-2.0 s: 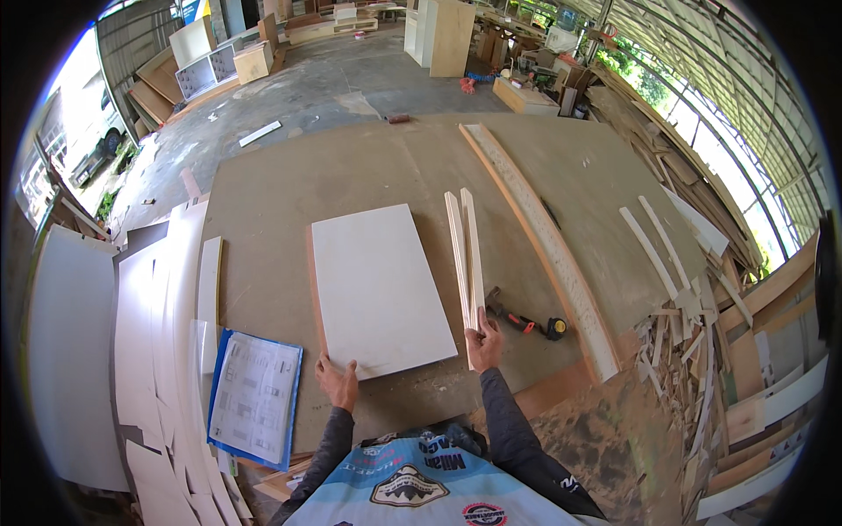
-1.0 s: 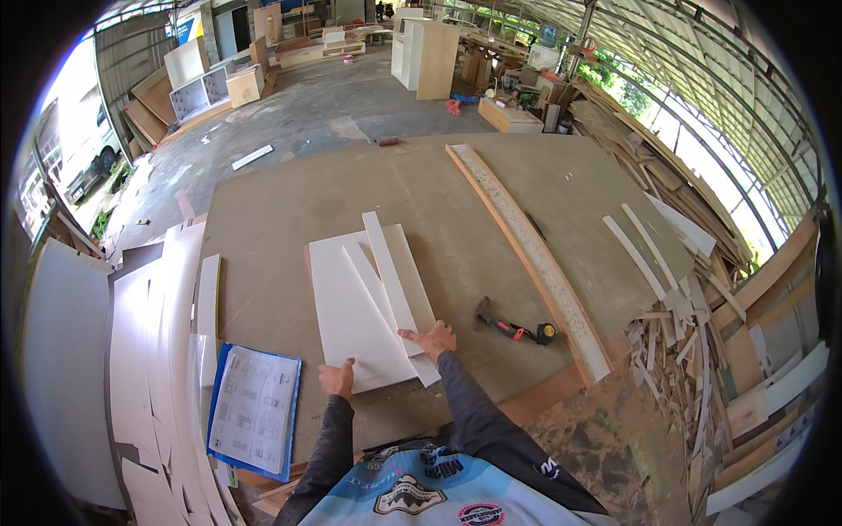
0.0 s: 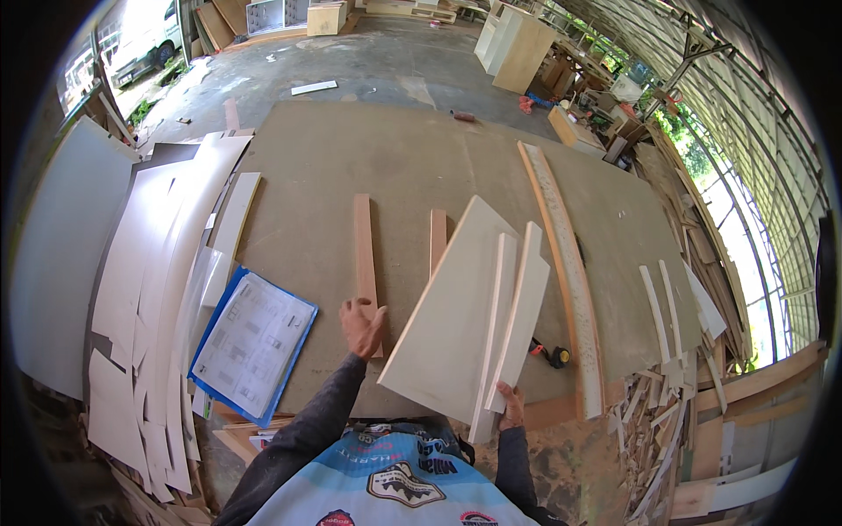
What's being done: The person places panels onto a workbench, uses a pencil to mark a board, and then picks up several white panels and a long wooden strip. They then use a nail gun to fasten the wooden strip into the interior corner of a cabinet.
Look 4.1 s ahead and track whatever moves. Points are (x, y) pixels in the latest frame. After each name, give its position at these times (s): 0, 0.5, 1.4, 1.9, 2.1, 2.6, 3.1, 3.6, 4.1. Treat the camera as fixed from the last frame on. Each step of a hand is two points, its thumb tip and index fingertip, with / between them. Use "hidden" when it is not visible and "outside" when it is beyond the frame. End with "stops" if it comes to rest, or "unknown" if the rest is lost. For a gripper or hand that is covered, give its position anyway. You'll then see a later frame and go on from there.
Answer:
white rectangular panel: (457, 320) (524, 376) (491, 347) (449, 390) (409, 420) (246, 495) (179, 486) (130, 390) (138, 297)
pair of white wooden strips: (509, 326) (565, 399) (544, 365) (506, 403) (461, 435) (274, 511) (194, 501) (134, 407) (128, 317)
pair of brown plywood strips: (366, 274) (436, 277) (368, 379) outside outside outside outside outside (117, 441)
left hand: (384, 309)/(369, 305) (437, 304)/(419, 284) (364, 368)/(338, 350) outside outside outside outside outside (154, 462)/(156, 466)
right hand: (499, 385)/(497, 378) (535, 447)/(530, 442) (527, 411)/(525, 400) (513, 427)/(502, 410) (479, 449)/(470, 428) (320, 520)/(325, 491) (230, 516)/(240, 493) (168, 442)/(184, 428) (153, 360)/(175, 354)

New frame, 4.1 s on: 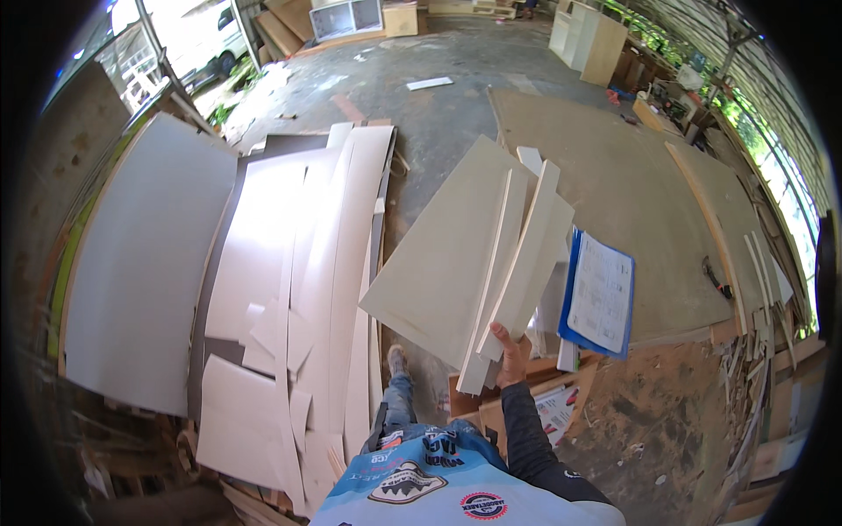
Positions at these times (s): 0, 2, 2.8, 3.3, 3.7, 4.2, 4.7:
white rectangular panel: (460, 256) (574, 117) (596, 115) (596, 115) hidden hidden hidden
pair of white wooden strips: (512, 270) (566, 99) (583, 97) hidden hidden hidden hidden
pair of brown plywood strips: (335, 463) (389, 110) (502, 56) (548, 41) (562, 47) (561, 39) (580, 34)
left hand: (348, 474)/(347, 478) (386, 112)/(381, 112) (498, 55)/(498, 57) (542, 41)/(544, 42) (559, 38)/(562, 42) (567, 35)/(566, 36) (587, 35)/(584, 34)
right hand: (496, 328)/(503, 319) (568, 129)/(562, 145) (573, 100)/(577, 102) (533, 44)/(540, 48) (554, 53)/(558, 57) (576, 50)/(578, 54) (610, 94)/(611, 98)

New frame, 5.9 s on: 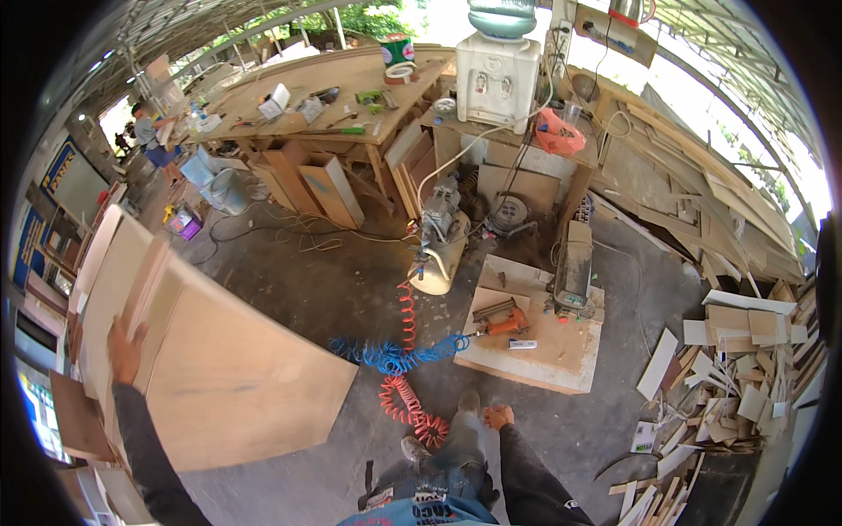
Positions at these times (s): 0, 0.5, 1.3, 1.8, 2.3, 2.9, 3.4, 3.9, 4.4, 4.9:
pair of brown plywood strips: (137, 309) (124, 332) (107, 371) (144, 319) (144, 319) (144, 319) (144, 319) hidden hidden hidden
orange nail gun: (501, 320) (506, 324) (468, 284) (356, 220) (308, 214) (338, 166) (310, 151) (331, 123) (389, 125) (397, 119)
small silver strip of nails: hidden hidden hidden hidden hidden hidden hidden (314, 186) (360, 125) (378, 126)
right hand: (485, 408)/(483, 413) (496, 344)/(493, 349) (474, 310)/(472, 313) (378, 245)/(375, 246) (333, 242)/(331, 246) (351, 172)/(350, 176) (316, 171)/(321, 160) (338, 155)/(342, 158) (401, 145)/(404, 150) (408, 140)/(413, 146)

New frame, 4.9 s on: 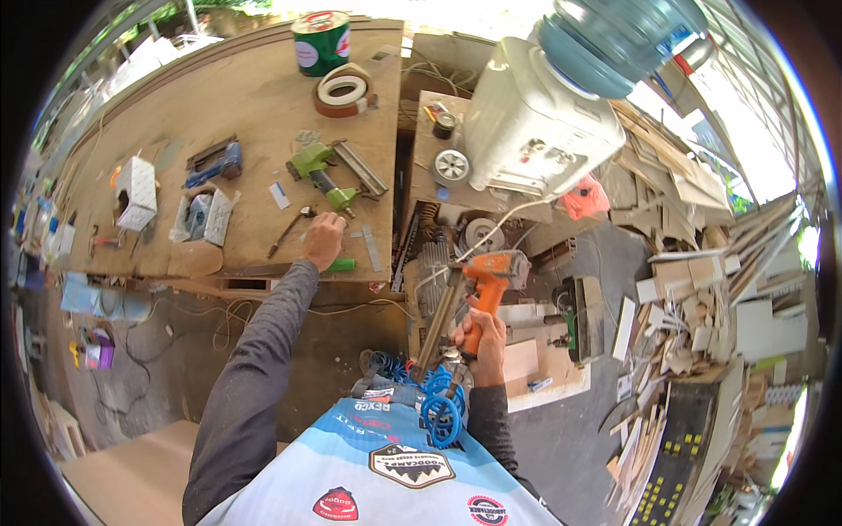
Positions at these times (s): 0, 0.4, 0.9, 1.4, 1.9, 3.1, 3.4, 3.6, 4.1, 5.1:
orange nail gun: (471, 300) (447, 286) (446, 281) (452, 284) (457, 291) (467, 307) (465, 306) (465, 305) (468, 304) (458, 310)
small silver strip of nails: (360, 234) (412, 255) hidden hidden hidden (428, 299) (421, 292) hidden hidden hidden
left hand: (342, 228)/(341, 223) (410, 250)/(408, 248) (404, 270)/(405, 260) (417, 262)/(412, 260) (419, 272)/(419, 260) (420, 285)/(418, 288) (420, 284)/(414, 286) (429, 286)/(424, 284) (437, 292)/(433, 285) (327, 343)/(349, 346)
right hand: (476, 311)/(468, 301) (446, 302)/(440, 287) (440, 298)/(436, 287) (439, 305)/(434, 288) (454, 308)/(445, 296) (467, 317)/(459, 312) (464, 317)/(455, 303) stops

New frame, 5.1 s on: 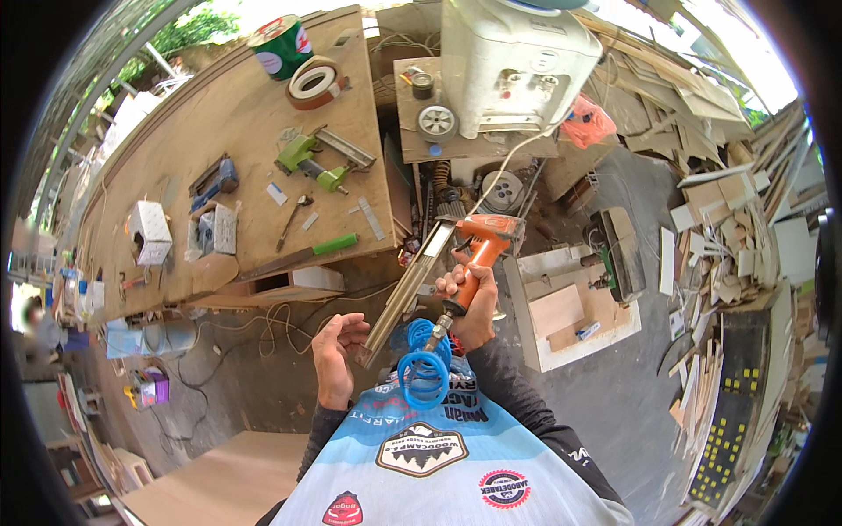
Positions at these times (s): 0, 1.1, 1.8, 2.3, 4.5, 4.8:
orange nail gun: (463, 260) (420, 272) (433, 366) (504, 398) outside outside
left hand: (333, 320)/(359, 319) (310, 374)/(332, 342) outside outside outside outside
right hand: (473, 266)/(459, 255) (445, 297)/(404, 274) (454, 373)/(423, 366) (509, 409)/(493, 399) outside outside

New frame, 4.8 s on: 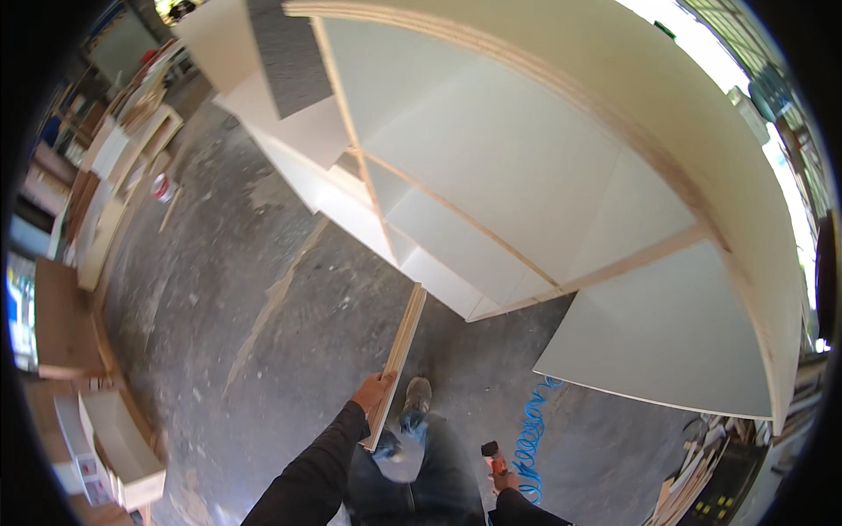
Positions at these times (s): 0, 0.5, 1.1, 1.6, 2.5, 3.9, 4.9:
pair of brown plywood strips: (396, 362) (421, 310) (444, 271) (451, 265) (450, 264) (452, 263) (444, 266)
orange nail gun: (495, 463) (471, 400) (475, 412) (476, 388) hidden hidden (466, 382)
left hand: (394, 371)/(393, 384) (425, 305)/(423, 316) (445, 283)/(439, 273) (442, 281)/(440, 266) (442, 280)/(441, 264) (444, 280)/(443, 263) (482, 312)/(483, 311)
right hand: (486, 473)/(496, 478) (463, 412)/(470, 415) (461, 411)/(467, 411) (469, 376)/(473, 373) (501, 279)/(502, 283) (489, 320)/(497, 308) unknown

